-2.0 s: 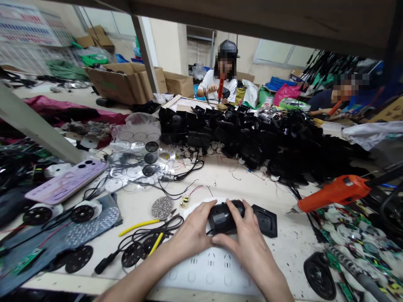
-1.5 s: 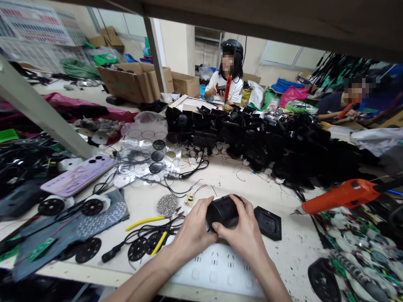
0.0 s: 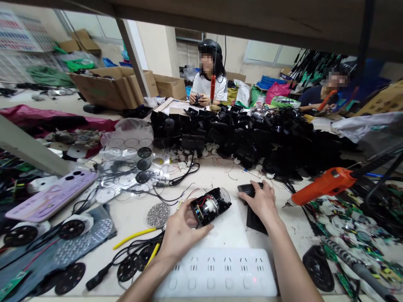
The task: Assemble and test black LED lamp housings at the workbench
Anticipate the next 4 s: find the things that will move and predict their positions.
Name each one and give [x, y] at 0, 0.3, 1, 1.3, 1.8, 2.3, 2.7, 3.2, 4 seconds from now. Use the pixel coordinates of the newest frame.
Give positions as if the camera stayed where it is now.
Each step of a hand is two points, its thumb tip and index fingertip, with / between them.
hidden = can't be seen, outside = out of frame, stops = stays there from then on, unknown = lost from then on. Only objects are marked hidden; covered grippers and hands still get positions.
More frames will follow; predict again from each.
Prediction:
black LED lamp housing with power cord: [211, 206] [208, 203] [196, 215] [191, 215] [138, 187] [101, 170] [149, 191] [225, 274] [207, 261]
left hand: [210, 224]/[197, 200] [206, 222]/[192, 196] [182, 194]/[200, 205] [181, 196]/[193, 192] [115, 179]/[135, 167] [48, 153]/[103, 145] [108, 167]/[152, 156] [221, 253]/[220, 233] [208, 244]/[207, 229]
right hand: [241, 191]/[250, 181] [239, 196]/[238, 188] [210, 202]/[207, 196] [206, 199]/[208, 190] [188, 221]/[183, 227] outside/[99, 292] [187, 249]/[179, 250] [270, 272]/[263, 265] [263, 269]/[259, 270]

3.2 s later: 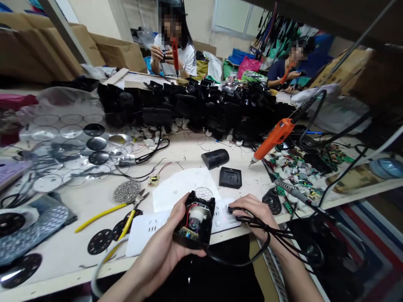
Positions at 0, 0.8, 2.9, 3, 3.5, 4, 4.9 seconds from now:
black LED lamp housing with power cord: [196, 221] [179, 216] [161, 191] [158, 192] [157, 196] [165, 195] [171, 195]
left hand: [190, 205]/[192, 193] [178, 201]/[179, 193] [146, 182]/[149, 171] [141, 185]/[145, 173] [138, 197]/[143, 175] [149, 203]/[158, 179] [161, 210]/[172, 181]

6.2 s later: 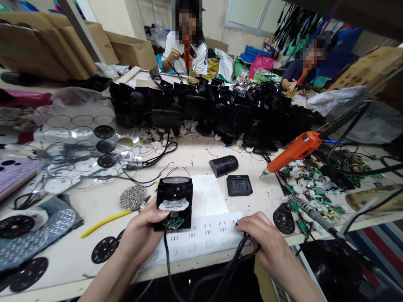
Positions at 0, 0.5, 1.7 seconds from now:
left hand: [170, 213]/[176, 185] [173, 213]/[183, 189] [172, 215]/[184, 182]
right hand: [257, 234]/[237, 232] [253, 230]/[243, 224] unknown

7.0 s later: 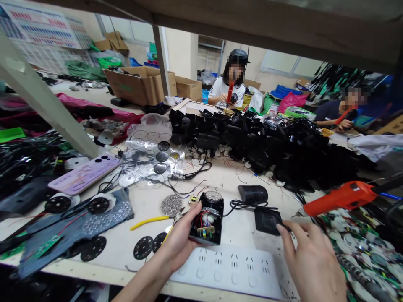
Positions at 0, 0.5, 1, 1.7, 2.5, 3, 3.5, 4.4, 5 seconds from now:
black LED lamp housing with power cord: [207, 219] [206, 217] [211, 218] [214, 224] [216, 231] [219, 234] [217, 229] stops
left hand: [203, 204]/[206, 203] [199, 202]/[205, 201] [203, 200]/[214, 205] [206, 204]/[219, 214] [209, 211]/[223, 221] [211, 210]/[224, 221] [217, 212]/[219, 217] [211, 204]/[224, 213] [209, 203]/[221, 216]
right hand: [283, 229]/[285, 225] [227, 225]/[225, 232] [233, 217]/[228, 222] [229, 214]/[227, 217] [232, 221]/[227, 224] [236, 225]/[233, 234] [233, 224]/[228, 232] [223, 223]/[212, 219] [225, 223]/[210, 216]

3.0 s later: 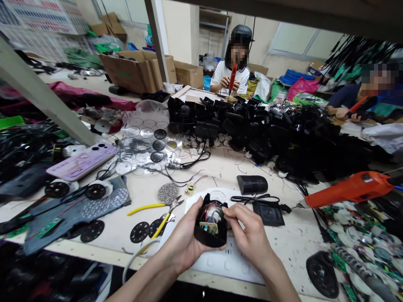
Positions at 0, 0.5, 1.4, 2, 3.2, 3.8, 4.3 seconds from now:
black LED lamp housing with power cord: [212, 222] [210, 218] [209, 218] [207, 217] [209, 214] [211, 212] [205, 199]
left hand: [205, 199]/[218, 210] [211, 201]/[213, 206] [205, 193]/[219, 202] [203, 192]/[215, 205] [209, 193]/[211, 199] [211, 196]/[208, 201] [204, 189]/[204, 186]
right hand: [230, 214]/[226, 224] [227, 214]/[221, 221] [215, 212]/[204, 208] [217, 212]/[202, 204] [230, 205]/[220, 203] [226, 210]/[221, 218] [231, 216]/[228, 212]

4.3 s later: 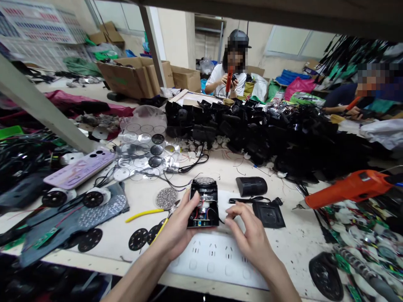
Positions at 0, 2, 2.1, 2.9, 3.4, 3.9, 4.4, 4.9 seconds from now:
left hand: [203, 193]/[203, 190] [211, 211]/[197, 184] [210, 211]/[199, 185] [210, 212]/[200, 184] [208, 211]/[203, 189] [208, 215]/[206, 192] [210, 214]/[203, 200] [212, 215]/[202, 200]
right hand: [230, 219]/[227, 216] [225, 226]/[213, 220] [223, 228]/[210, 217] [223, 226]/[210, 224] [225, 229]/[212, 215] [222, 230]/[207, 220] [215, 232]/[206, 221] [213, 236]/[203, 228]

